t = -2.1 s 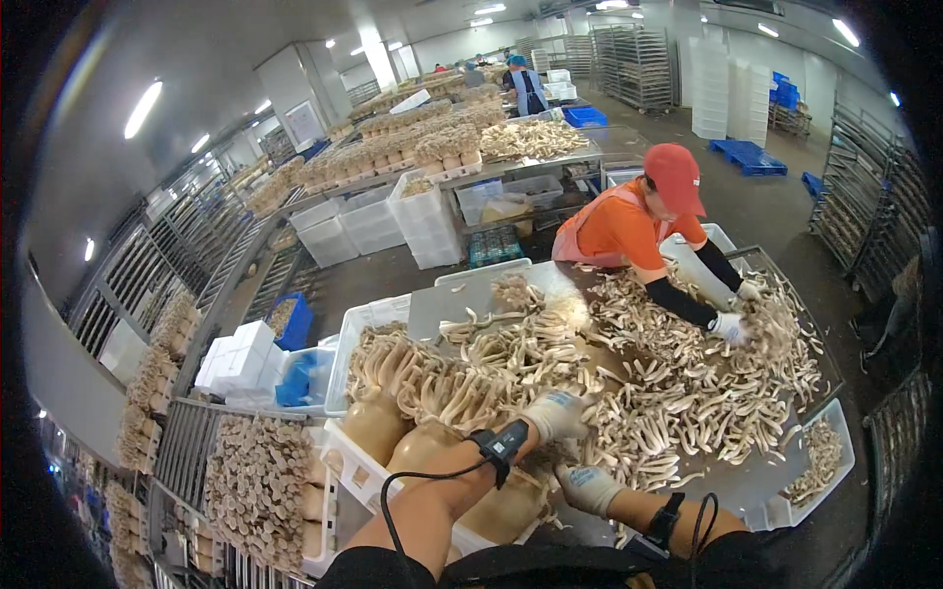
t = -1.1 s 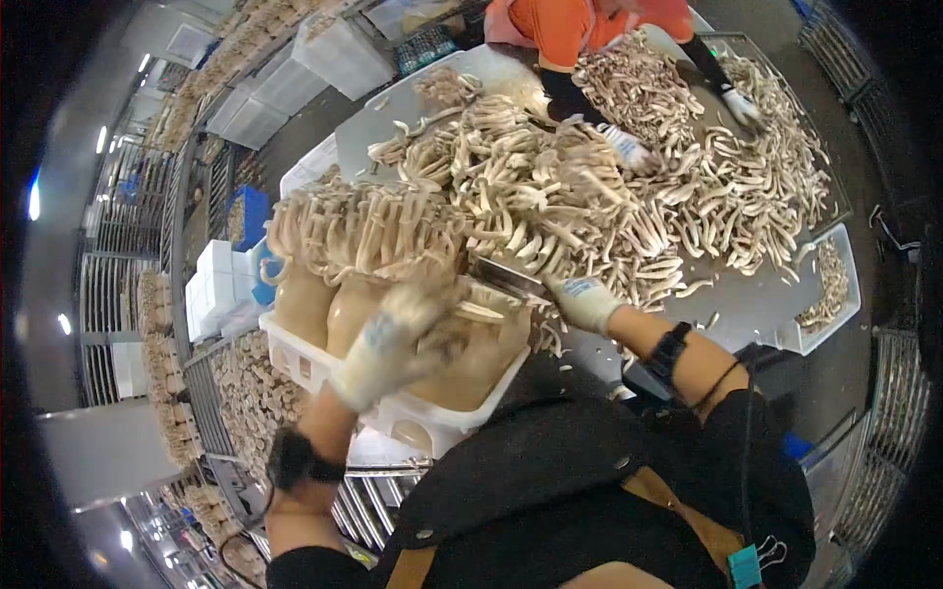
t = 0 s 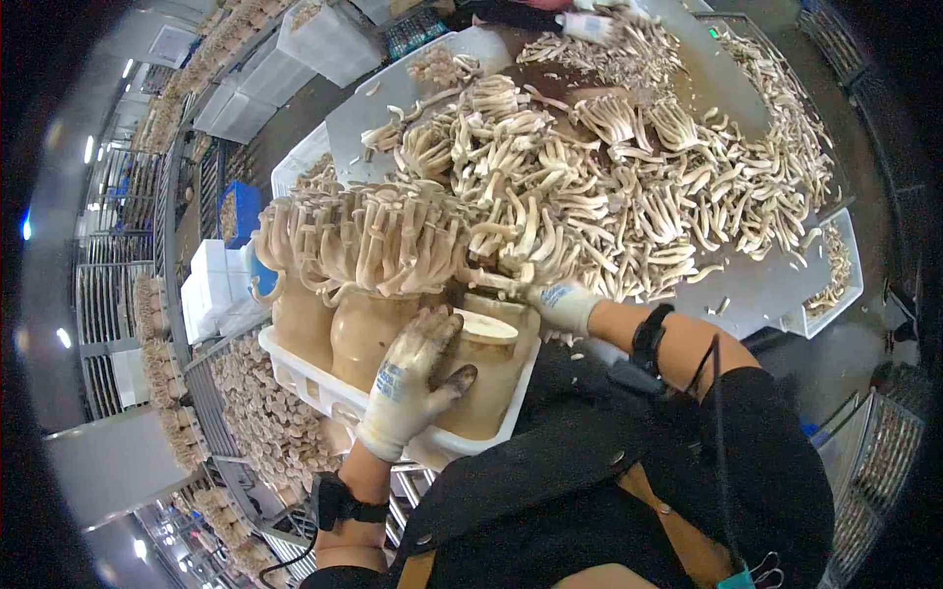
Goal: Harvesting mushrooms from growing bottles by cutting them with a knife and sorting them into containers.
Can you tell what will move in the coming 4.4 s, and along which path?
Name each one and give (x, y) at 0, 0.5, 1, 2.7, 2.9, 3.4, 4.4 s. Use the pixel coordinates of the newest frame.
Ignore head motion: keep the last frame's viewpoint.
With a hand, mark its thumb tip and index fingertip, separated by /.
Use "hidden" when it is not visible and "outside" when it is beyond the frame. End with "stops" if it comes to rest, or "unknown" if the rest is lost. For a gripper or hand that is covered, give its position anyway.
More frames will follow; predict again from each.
metal cleaver knife: (494, 290) (502, 276) (499, 292) hidden hidden (399, 302) hidden
white crate of growing bottles: (398, 361) (391, 363) (389, 363) (369, 393) (369, 393) (369, 393) (369, 385)
mushroom cluster: (390, 243) (390, 243) (390, 243) (390, 243) (392, 264) (405, 254) (428, 196)
left hand: (467, 381)/(456, 328) (463, 381)/(449, 327) (466, 405)/(455, 347) (312, 268)/(258, 219) (364, 268)/(339, 219) (373, 259)/(354, 213) (393, 356)/(360, 303)
right hand: (533, 302)/(544, 308) (559, 311)/(551, 301) (545, 322)/(541, 311) (425, 334)/(409, 317) (420, 343)/(409, 328) (437, 306)/(424, 293) (460, 279)/(457, 270)

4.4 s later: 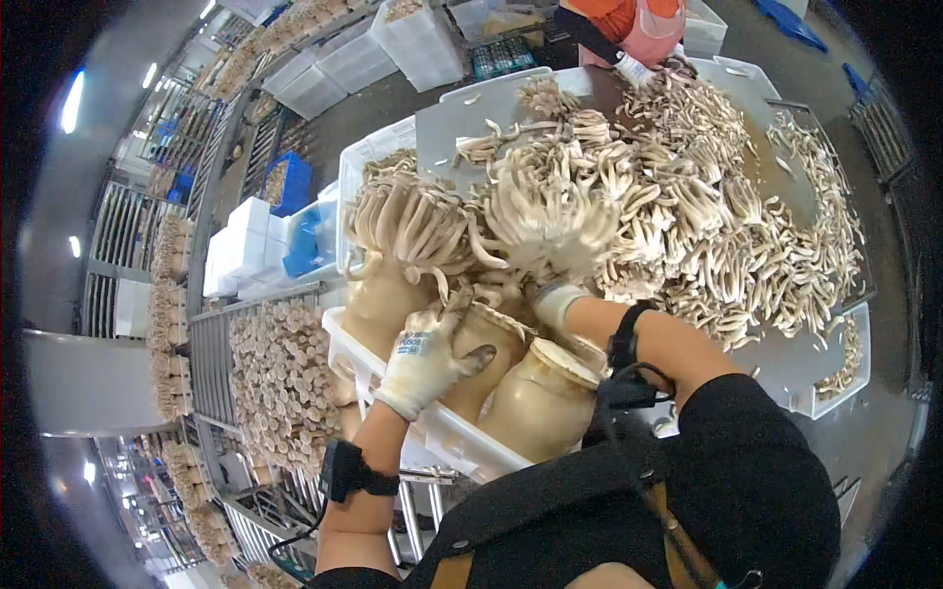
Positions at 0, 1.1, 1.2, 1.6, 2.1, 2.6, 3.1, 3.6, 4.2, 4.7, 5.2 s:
metal cleaver knife: hidden (516, 298) (528, 292) (624, 252) (572, 254) (494, 258) (389, 268) (474, 260) (474, 256) (475, 252) (560, 258)
white crate of growing bottles: (457, 380) (451, 372) (455, 372) (451, 391) (453, 369) (435, 372) stops
mushroom cluster: (545, 214) (560, 165) (560, 165) hidden hidden hidden hidden hidden hidden hidden hidden
mushroom cluster: hidden (538, 253) (543, 248) (584, 184) (578, 194) stops
mushroom cluster: (405, 224) (405, 224) (405, 224) (405, 224) (405, 224) (405, 224) (419, 221) (493, 196) (512, 166) stops
mushroom cluster: hidden hidden hidden hidden hidden hidden hidden hidden (483, 227) (510, 221) (572, 208)
left hand: (482, 357)/(459, 297) (487, 355)/(466, 306) (479, 358)/(460, 306) (378, 371)/(349, 348) (395, 326)/(359, 298) (348, 264)/(301, 238) (388, 200)/(394, 182) (429, 195)/(441, 160) (428, 175)/(421, 168) (498, 217)/(498, 199) (522, 234)/(536, 195)
right hand: (539, 301)/(535, 293) (552, 322)/(548, 312) (570, 310)/(565, 295) (662, 258)/(658, 241) (511, 316)/(500, 294) (424, 281)/(421, 257) (414, 294)/(417, 272) (542, 296)/(533, 272) (495, 285)/(492, 271) (519, 272)/(519, 265) (599, 295)/(604, 274)

